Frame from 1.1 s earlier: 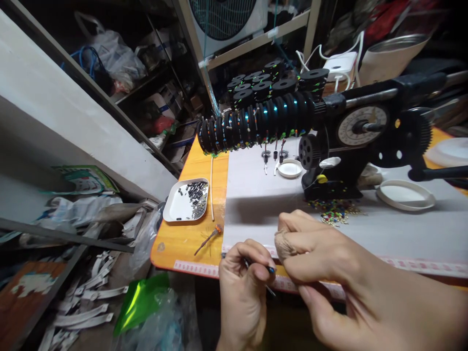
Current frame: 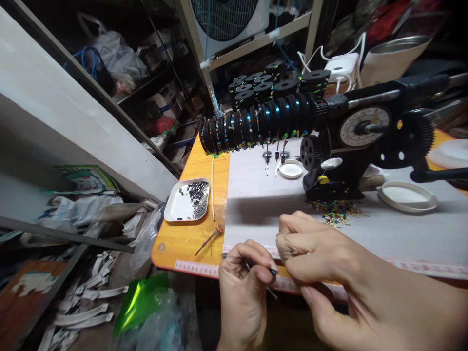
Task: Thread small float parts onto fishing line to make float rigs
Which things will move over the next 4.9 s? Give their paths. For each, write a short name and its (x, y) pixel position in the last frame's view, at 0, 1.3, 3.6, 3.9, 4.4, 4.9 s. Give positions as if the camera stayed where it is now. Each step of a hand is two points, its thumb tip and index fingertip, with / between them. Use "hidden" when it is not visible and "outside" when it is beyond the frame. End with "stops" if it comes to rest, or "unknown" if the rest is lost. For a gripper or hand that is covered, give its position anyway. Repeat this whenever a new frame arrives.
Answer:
small dark metal hand tool: (262, 279) hidden hidden hidden hidden (243, 271)
left hand: (269, 270)/(266, 271) (275, 257)/(273, 259) (259, 255)/(266, 265) (270, 239)/(284, 248) (278, 246)/(290, 259) (254, 259)/(261, 264)
right hand: (307, 286)/(324, 309) (288, 258)/(278, 255) (295, 260)/(281, 264) (300, 237)/(294, 248) (291, 238)/(282, 246) (293, 243)/(284, 254)

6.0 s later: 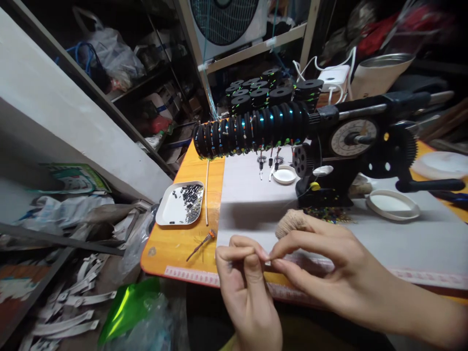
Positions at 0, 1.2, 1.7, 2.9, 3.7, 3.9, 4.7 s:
left hand: (248, 252)/(256, 263) (277, 267)/(257, 242) (238, 273)/(241, 282) (255, 261)/(273, 261) (286, 290)/(279, 308) outside/(286, 339) (302, 316)/(279, 317)
right hand: (282, 253)/(278, 266) (279, 257)/(285, 271) (281, 275)/(265, 275) (282, 256)/(275, 268) (309, 301)/(265, 280) (304, 300)/(278, 296) (320, 346)/(279, 332)

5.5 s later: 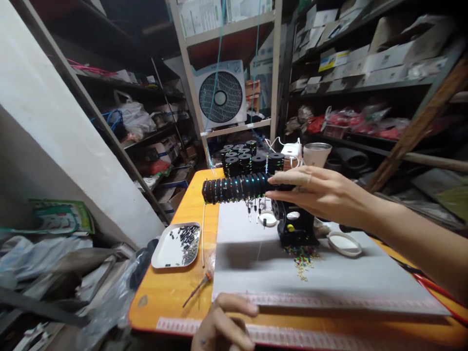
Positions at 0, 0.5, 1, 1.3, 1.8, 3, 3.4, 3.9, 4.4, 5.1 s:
thin wire threader with orange bead cluster: (197, 289) (197, 289) (202, 271) (198, 281) (257, 273) (237, 297) (250, 295) (179, 292) (198, 289) (198, 289)
small dark metal hand tool: hidden (171, 317) (182, 301) (187, 293) (249, 294) hidden hidden hidden hidden hidden
right hand: (295, 195)/(273, 197) (301, 278)/(280, 273) (274, 274)/(258, 275) (278, 292)/(262, 294) (274, 266)/(264, 271) (273, 285)/(264, 285) (270, 285)/(262, 285) (280, 259)/(276, 265) (267, 267)/(266, 275) (268, 272)/(263, 276)

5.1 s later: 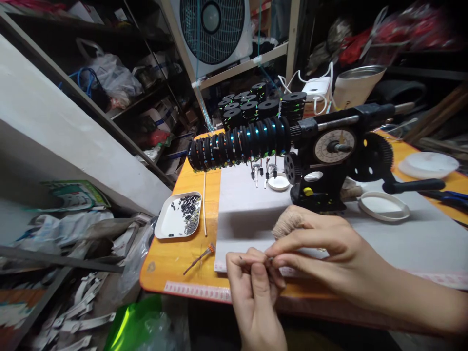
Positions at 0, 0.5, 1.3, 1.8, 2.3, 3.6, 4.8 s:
left hand: (254, 262)/(260, 274) (242, 267)/(252, 284) (247, 265)/(253, 272) (157, 228)/(163, 235) (189, 219)/(187, 216) (254, 253)/(252, 259) (268, 257)/(260, 261)
right hand: (276, 254)/(268, 259) (276, 259)/(267, 264) (275, 273)/(264, 271) unknown

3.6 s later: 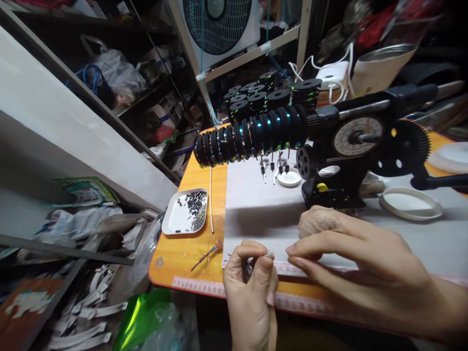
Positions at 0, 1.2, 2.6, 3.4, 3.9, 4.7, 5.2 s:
left hand: (266, 253)/(263, 258) (282, 258)/(271, 261) (262, 275)/(254, 264) (289, 260)/(300, 270) (256, 267)/(267, 280) (208, 254)/(205, 252) (209, 251)/(212, 248)
right hand: (297, 252)/(293, 260) (289, 254)/(283, 261) (305, 285)/(295, 285) (300, 251)/(289, 257) (300, 251)/(289, 261) (313, 259)/(300, 263) (306, 257)/(294, 267)

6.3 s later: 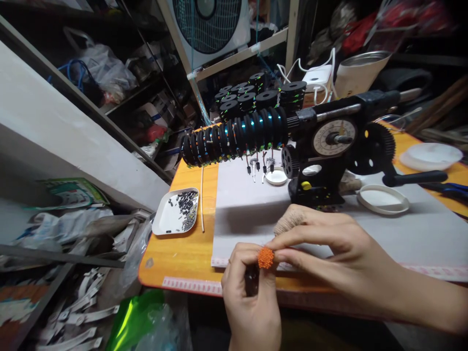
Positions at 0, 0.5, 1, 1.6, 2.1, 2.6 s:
thin wire threader with orange bead cluster: (265, 258) (269, 262) (238, 267) (251, 275) (222, 273) (192, 251)
small dark metal hand tool: (251, 279) (255, 286) (233, 289) (238, 289) hidden hidden
left hand: (267, 256)/(274, 269) (263, 261)/(276, 268) (245, 260)/(249, 271) (253, 265)/(258, 278) (225, 265)/(236, 278) (191, 250)/(178, 237)
right hand: (277, 248)/(269, 255) (280, 251)/(275, 260) (276, 255)/(270, 264) (279, 256)/(271, 263) (284, 260)/(281, 269) (286, 242)/(287, 255)

